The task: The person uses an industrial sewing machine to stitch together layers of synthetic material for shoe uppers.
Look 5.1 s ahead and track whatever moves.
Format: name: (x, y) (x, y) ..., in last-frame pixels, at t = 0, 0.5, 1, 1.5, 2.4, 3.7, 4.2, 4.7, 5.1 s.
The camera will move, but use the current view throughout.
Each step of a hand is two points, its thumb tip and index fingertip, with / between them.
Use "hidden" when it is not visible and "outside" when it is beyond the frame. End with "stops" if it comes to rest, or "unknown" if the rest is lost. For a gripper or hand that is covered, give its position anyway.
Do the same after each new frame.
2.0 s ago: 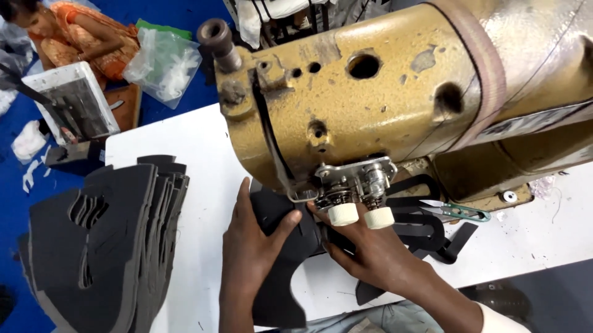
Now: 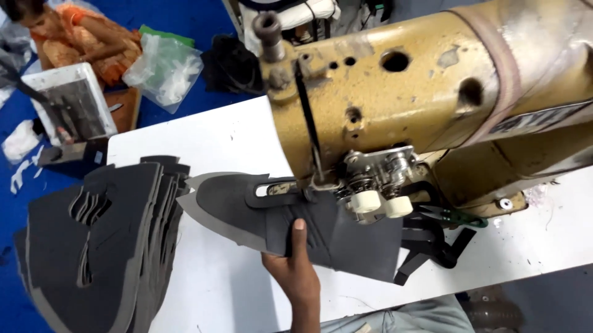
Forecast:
black shoe upper with grey edging: (287, 211) (289, 207) (288, 209) (302, 257) (302, 241) (288, 219) (283, 225) (278, 229) (275, 230)
left hand: (299, 224)/(289, 215) (295, 220)/(279, 202) (292, 216)/(276, 197) (290, 263)/(276, 260) (293, 276)/(269, 256) (273, 232)/(258, 216) (264, 223)/(259, 217) (270, 238)/(256, 225) (275, 250)/(268, 239)

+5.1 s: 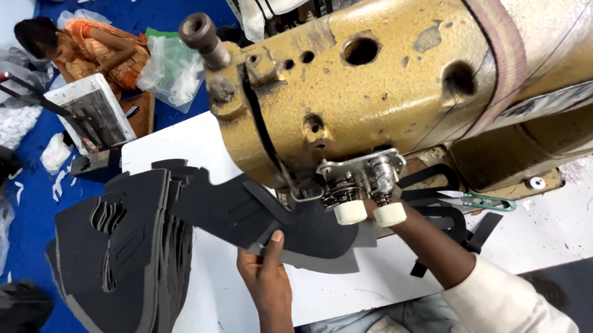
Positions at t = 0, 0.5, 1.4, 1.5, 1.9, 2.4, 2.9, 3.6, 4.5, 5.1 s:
black shoe upper with grey edging: (278, 215) (277, 225) (291, 238) (290, 236) (289, 235) (292, 239) (289, 241) (296, 240) (321, 236) (317, 225)
left hand: (275, 235)/(268, 225) (302, 244)/(299, 235) (289, 232)/(292, 217) (286, 233)/(292, 220) (286, 231)/(298, 215) (291, 228)/(296, 212) (290, 226)/(289, 214) (292, 234)/(292, 225) (309, 227)/(296, 207) (311, 225)/(297, 204)
right hand: (343, 198)/(336, 182) (355, 168)/(345, 161) (344, 232)/(340, 207) (344, 234)/(338, 214) (346, 227)/(345, 228) (350, 223)/(368, 191) (336, 225)/(333, 215) (334, 221)/(331, 211) (372, 241)/(373, 205) (380, 233)/(376, 217)

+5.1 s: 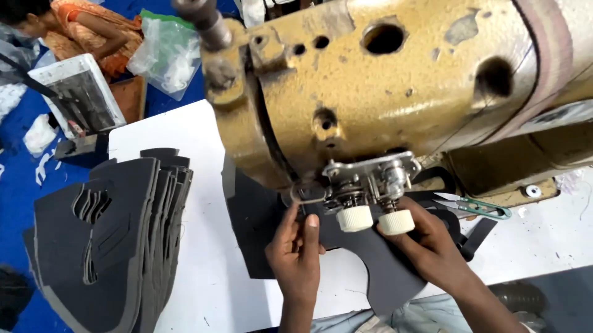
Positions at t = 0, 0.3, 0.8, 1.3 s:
black shoe upper with grey edging: (320, 220) (318, 210) (304, 185) (299, 174)
left hand: (314, 220)/(300, 197) (308, 208)/(299, 193) (294, 175)/(297, 164) (298, 157)/(306, 148)
right hand: (386, 232)/(381, 215) (381, 217)/(379, 207) (451, 193)/(460, 165) unknown

